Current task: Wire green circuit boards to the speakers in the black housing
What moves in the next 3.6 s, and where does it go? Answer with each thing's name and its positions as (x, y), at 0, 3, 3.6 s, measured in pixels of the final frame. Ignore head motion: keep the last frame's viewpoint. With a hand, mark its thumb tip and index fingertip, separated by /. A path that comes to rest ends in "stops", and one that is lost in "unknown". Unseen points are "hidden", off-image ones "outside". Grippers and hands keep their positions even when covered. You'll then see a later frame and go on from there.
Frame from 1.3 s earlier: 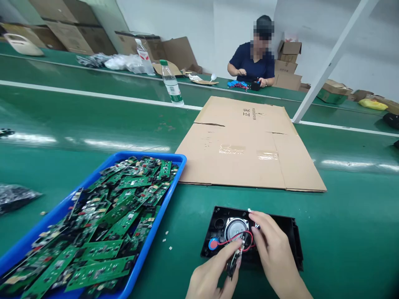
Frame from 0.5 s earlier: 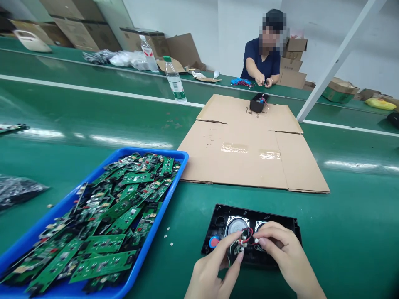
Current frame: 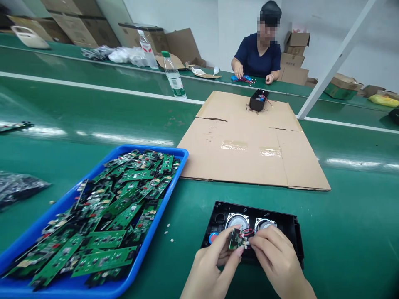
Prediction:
right hand: (255, 241)/(248, 244) (298, 188)/(305, 175) (253, 179)/(257, 161)

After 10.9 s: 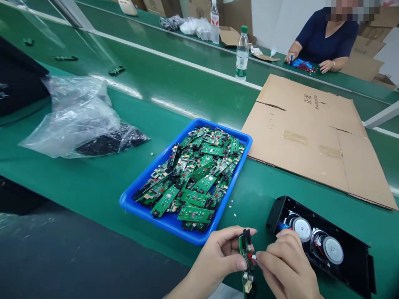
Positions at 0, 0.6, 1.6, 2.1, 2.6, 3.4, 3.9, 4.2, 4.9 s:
green circuit board: (247, 262) (249, 260) (260, 262) (286, 253) (307, 246) (313, 250) (314, 255) (317, 245) (329, 236)
left hand: (251, 268)/(255, 232) (257, 264)/(260, 235) (264, 293)/(264, 250) unknown
right hand: (262, 256)/(256, 261) (270, 263)/(257, 261) (286, 271)/(272, 270) (329, 238)/(317, 236) (334, 254)/(317, 257) (326, 249)/(313, 236) (326, 249)/(313, 241) (343, 266)/(339, 270) (340, 274)/(330, 268)

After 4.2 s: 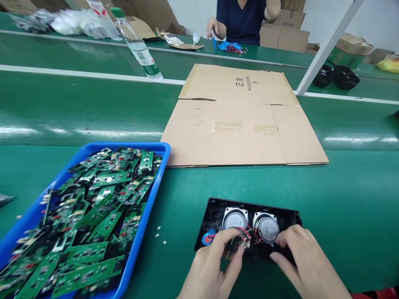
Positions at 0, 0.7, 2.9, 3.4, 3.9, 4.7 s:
green circuit board: (239, 243) (256, 222) (236, 243) (234, 245) (231, 248) (236, 242)
left hand: (238, 246)/(244, 236) (254, 218)/(249, 216) unknown
right hand: (271, 249)/(276, 250) (275, 255)/(267, 253) (248, 245)/(247, 246) (253, 241)/(249, 244) (250, 239)/(245, 249) (249, 235)/(250, 249)

